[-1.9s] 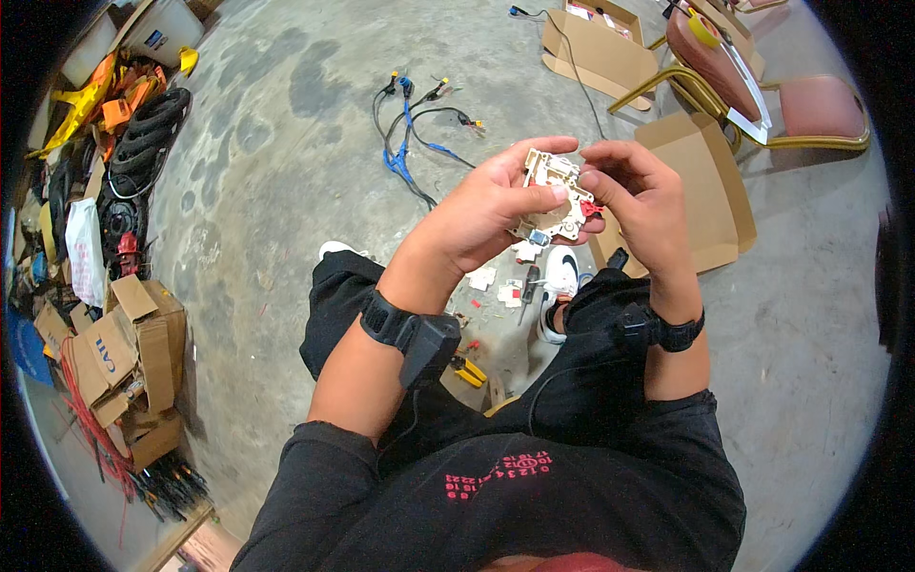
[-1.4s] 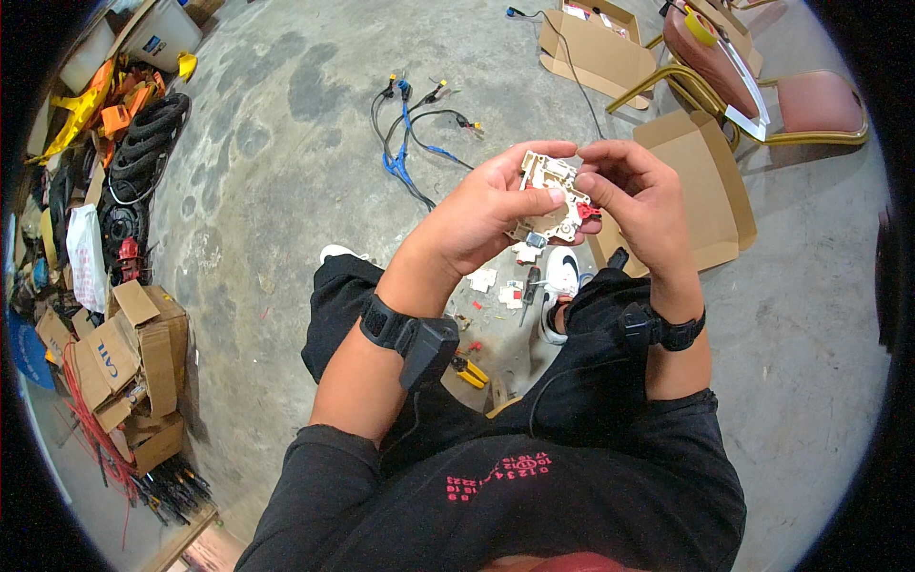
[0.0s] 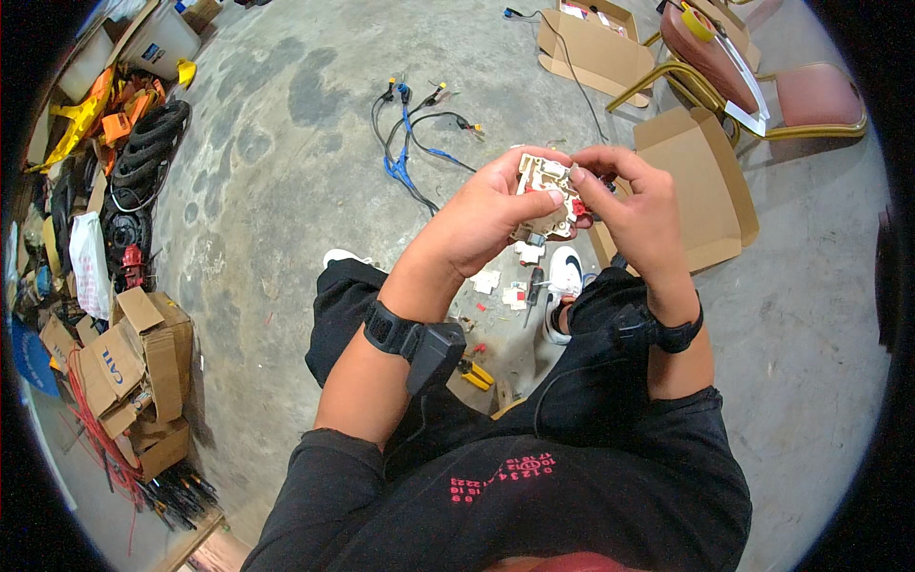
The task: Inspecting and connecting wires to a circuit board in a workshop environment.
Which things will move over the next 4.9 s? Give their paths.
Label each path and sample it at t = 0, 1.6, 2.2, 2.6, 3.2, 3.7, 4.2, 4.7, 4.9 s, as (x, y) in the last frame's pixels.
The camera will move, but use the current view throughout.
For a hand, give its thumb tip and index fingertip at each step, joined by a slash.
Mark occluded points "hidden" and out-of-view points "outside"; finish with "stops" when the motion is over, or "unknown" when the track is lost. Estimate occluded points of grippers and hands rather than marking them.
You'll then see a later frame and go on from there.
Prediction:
left hand: (563, 198)/(567, 161) (568, 209)/(570, 177) (561, 201)/(567, 169) (566, 200)/(571, 172) (567, 201)/(575, 168) (564, 210)/(579, 177) (572, 204)/(572, 147) stops
right hand: (578, 175)/(579, 161) (571, 182)/(574, 172) (565, 171)/(572, 165) (571, 166)/(575, 164) (564, 174)/(560, 170) (563, 180)/(563, 182) (571, 176)/(562, 167) (568, 174)/(560, 175) (570, 171)/(563, 167)

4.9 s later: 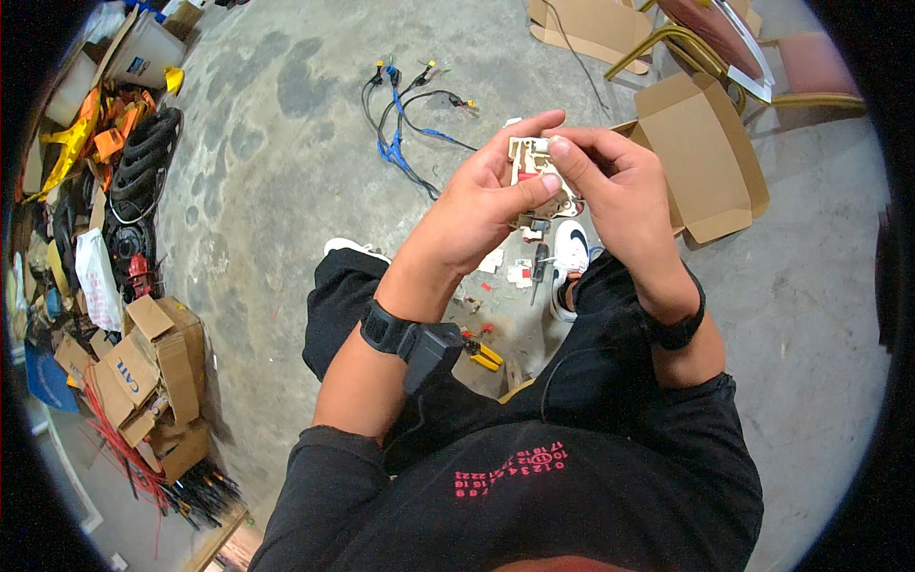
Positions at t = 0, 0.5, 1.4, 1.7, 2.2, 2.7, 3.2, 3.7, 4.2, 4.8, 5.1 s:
left hand: (564, 184)/(557, 119) (578, 201)/(571, 115) (568, 189)/(563, 142) (566, 185)/(567, 141) (559, 173)/(568, 135) (559, 180)/(561, 140) (564, 177)/(568, 136) (564, 176)/(563, 133) (543, 153)/(571, 128) (538, 156)/(573, 128) (537, 155)/(552, 117)
right hand: (556, 146)/(549, 141) (569, 173)/(582, 143) (554, 158)/(555, 151) (550, 154)/(550, 146) (549, 149)/(536, 138) (555, 142)/(548, 143) (558, 148)/(544, 141) (560, 127)/(548, 140) (579, 117)/(540, 135) (588, 113)/(542, 126) (610, 107)/(577, 101)

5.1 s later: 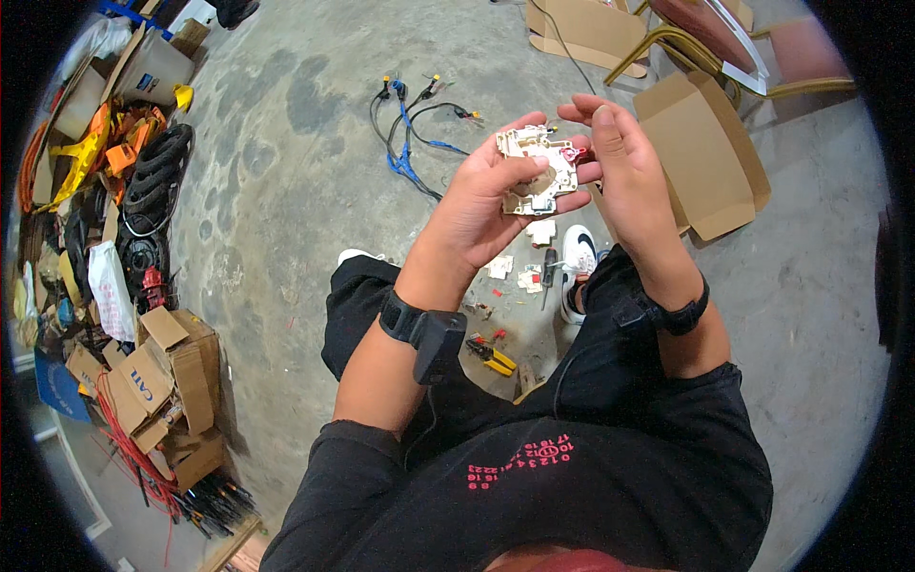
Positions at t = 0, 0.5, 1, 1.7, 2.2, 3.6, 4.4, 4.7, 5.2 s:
opened white circuit breaker with red parts: (540, 170) (534, 163) (516, 153) (527, 156) (519, 155) (527, 161) stops
left hand: (536, 154)/(549, 120) (535, 149)/(549, 117) (487, 115)/(516, 103) (491, 111)/(532, 105) (478, 106)/(529, 102) (486, 112)/(532, 111) (473, 111)/(528, 107) (476, 111)/(532, 108) unknown
right hand: (601, 106)/(572, 103) (607, 104)/(575, 103) (585, 136)/(583, 119) (566, 165)/(562, 142) (563, 162)/(558, 139) (567, 159)/(575, 140) stops

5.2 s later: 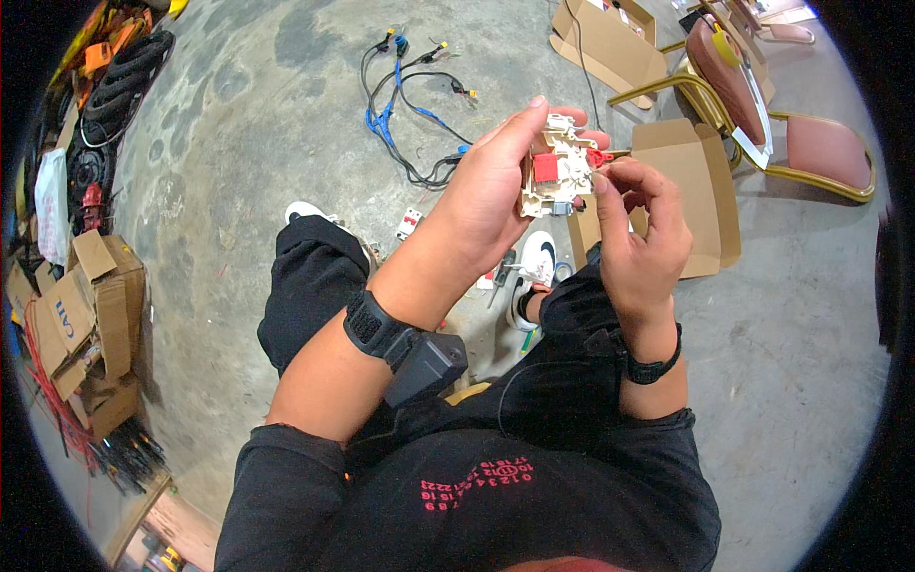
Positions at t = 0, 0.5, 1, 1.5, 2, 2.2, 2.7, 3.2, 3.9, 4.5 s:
opened white circuit breaker with red parts: (561, 166) (560, 166) (562, 170) (559, 169) (555, 168) (554, 166) (550, 161) (547, 155) (522, 139) hidden
right hand: (600, 182)/(614, 168) (599, 182)/(611, 169) (595, 184)/(608, 169) (592, 183)/(607, 170) (592, 183)/(603, 168) (592, 184)/(602, 170) (595, 182)/(604, 168) (608, 179)/(619, 167) (572, 175)/(580, 166) (494, 268)/(500, 264)

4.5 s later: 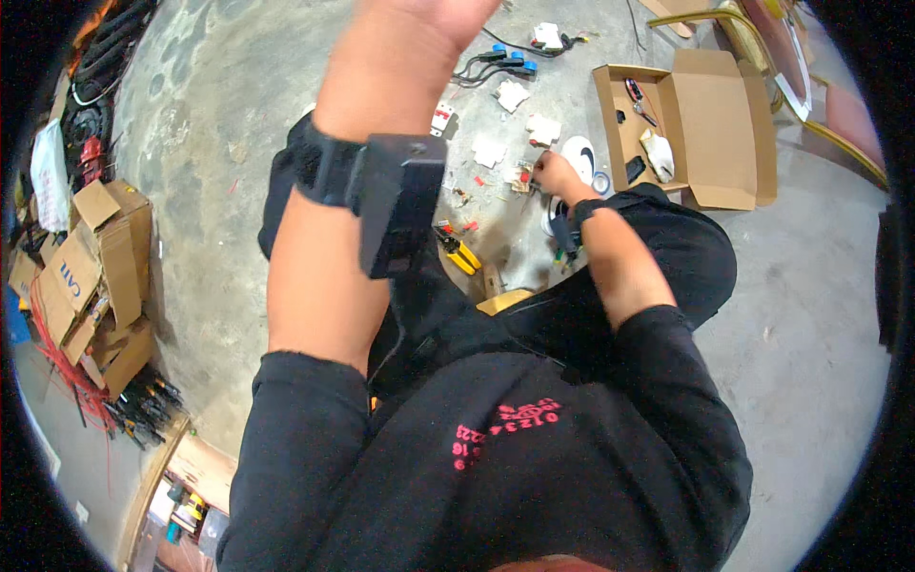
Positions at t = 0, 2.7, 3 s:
right hand: (532, 170)/(538, 167) (463, 173)/(467, 167) (409, 173)/(414, 160)

